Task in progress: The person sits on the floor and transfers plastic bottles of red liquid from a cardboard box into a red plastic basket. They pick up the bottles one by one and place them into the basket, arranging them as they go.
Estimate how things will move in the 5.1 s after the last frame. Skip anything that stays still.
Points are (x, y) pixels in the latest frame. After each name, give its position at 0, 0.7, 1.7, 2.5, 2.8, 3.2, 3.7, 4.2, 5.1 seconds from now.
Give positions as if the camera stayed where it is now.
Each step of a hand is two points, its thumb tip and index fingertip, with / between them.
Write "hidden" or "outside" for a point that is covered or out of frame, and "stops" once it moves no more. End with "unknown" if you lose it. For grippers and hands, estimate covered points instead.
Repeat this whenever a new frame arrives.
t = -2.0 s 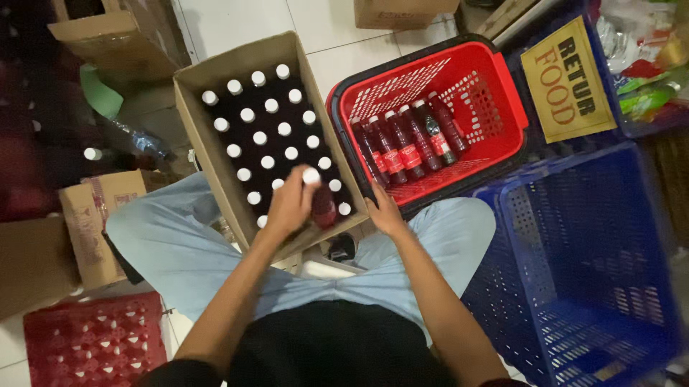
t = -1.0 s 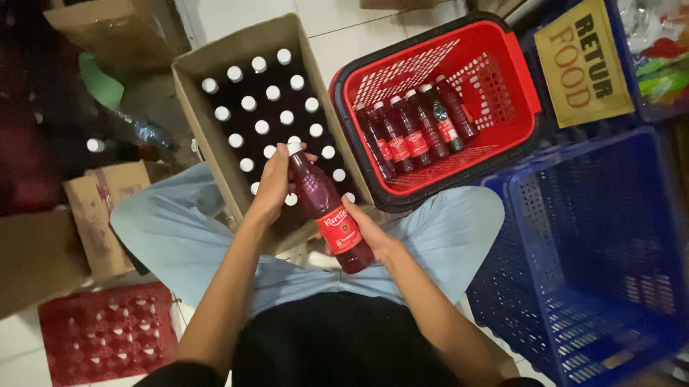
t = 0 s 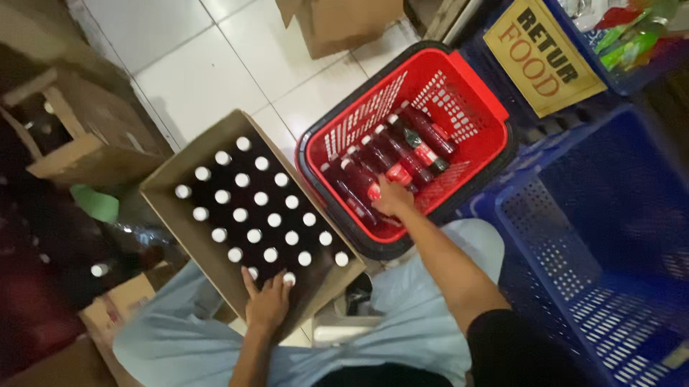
red syrup bottle with white cap: (340, 259) (340, 259) (340, 259) (340, 259) (337, 274) (309, 309) (290, 303) (326, 254) (394, 170)
left hand: (290, 289)/(288, 277) (288, 286)/(285, 275) (301, 287)/(297, 274) (352, 278)/(347, 266) (339, 283)/(335, 271) (321, 327)/(313, 306) (218, 295)/(228, 280) (286, 276)/(281, 254) (320, 294)/(323, 281)
right hand: (376, 209)/(384, 184) (384, 209)/(374, 183) (366, 250)/(371, 221) (369, 255)/(375, 222) (373, 251)/(376, 219) (370, 245)/(372, 219) (316, 286)/(301, 291) (330, 277)/(330, 267) (399, 190)/(410, 170)

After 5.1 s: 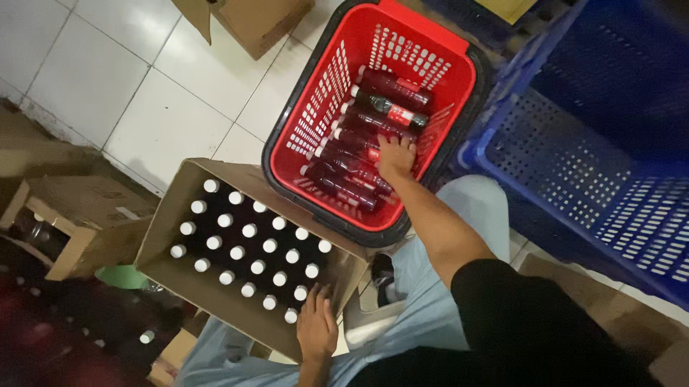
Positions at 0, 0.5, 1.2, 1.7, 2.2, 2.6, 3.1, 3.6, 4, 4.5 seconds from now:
red syrup bottle with white cap: (366, 147) (354, 155) stops
red syrup bottle with white cap: (291, 316) (291, 316) (291, 316) (294, 306) (296, 297) (268, 366) outside (272, 382) (296, 296) (340, 173)
left hand: (327, 306)/(329, 290) (324, 308)/(329, 295) (326, 305)/(327, 303) (300, 312)/(294, 303) (312, 297)/(306, 291) (276, 352)/(268, 341) outside (212, 324)/(235, 322) (233, 301)/(239, 280) (281, 300)/(264, 286)
right hand: (376, 167)/(380, 142) (385, 181)/(375, 152) (366, 210)/(366, 201) (377, 211)/(370, 205) (375, 224)/(371, 211) (364, 235)/(365, 213) (291, 301)/(292, 288) (298, 360)/(305, 364) (334, 310)/(328, 288) (370, 192)/(381, 168)

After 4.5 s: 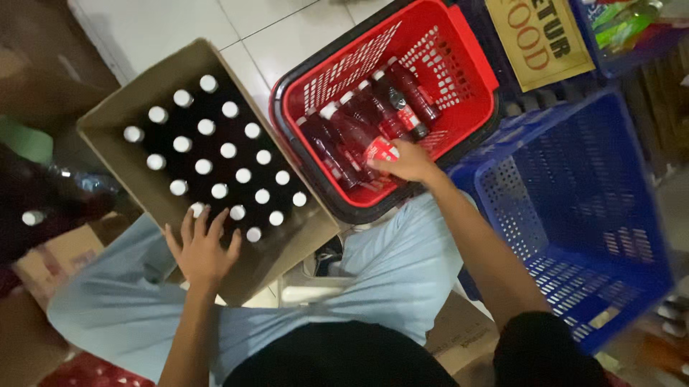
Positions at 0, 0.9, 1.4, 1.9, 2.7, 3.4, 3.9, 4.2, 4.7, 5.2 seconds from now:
red syrup bottle with white cap: (361, 140) (368, 125) (380, 117) stops
red syrup bottle with white cap: (254, 235) (254, 235) (254, 235) (254, 235) (254, 235) (241, 283) (257, 273) (269, 279) (298, 220) (376, 131)
left hand: (238, 236)/(226, 215) (237, 230)/(226, 214) (239, 233)/(228, 218) (235, 241)/(229, 229) (256, 245)/(255, 235) (236, 282)/(218, 270) (207, 224)/(210, 241) (223, 230)/(223, 249) (229, 233)/(219, 221) (296, 262)/(284, 251)
right hand: (372, 171)/(386, 156) (391, 158)/(393, 128) (380, 161)/(382, 149) (317, 179)/(324, 167) (328, 200)/(327, 188) (318, 212)/(315, 195) (283, 256)/(253, 289) (289, 265)/(272, 301) (300, 239)/(303, 229) (375, 155)/(398, 140)

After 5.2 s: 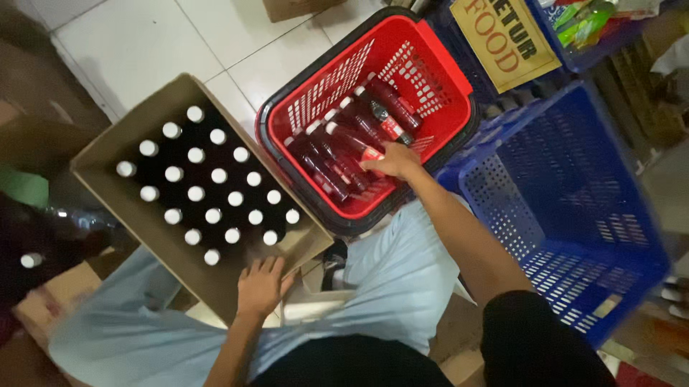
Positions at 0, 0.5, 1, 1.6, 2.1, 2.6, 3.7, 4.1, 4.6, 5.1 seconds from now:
red syrup bottle with white cap: (361, 148) (382, 120) (378, 115) (384, 118) stops
green syrup bottle with red label: (270, 239) (270, 239) (270, 239) (270, 239) (270, 239) (270, 239) (248, 293) (240, 283) (239, 297) (295, 224)
left hand: (295, 282)/(282, 273) (286, 275)/(278, 264) (284, 265)/(276, 257) (286, 265)/(275, 264) (292, 280)/(285, 273) (275, 270)/(264, 246) (272, 290)/(258, 279) (180, 234)/(190, 241) (187, 240)/(201, 245) (234, 252)/(225, 242)
right hand: (362, 171)/(383, 155) (388, 141)/(405, 122) (388, 146)/(388, 128) (374, 173)/(374, 163) (299, 195)/(306, 176) (298, 215)/(308, 185) (281, 233)/(276, 213) (261, 259)/(253, 256) (258, 287)/(246, 290) (304, 262)/(307, 216)

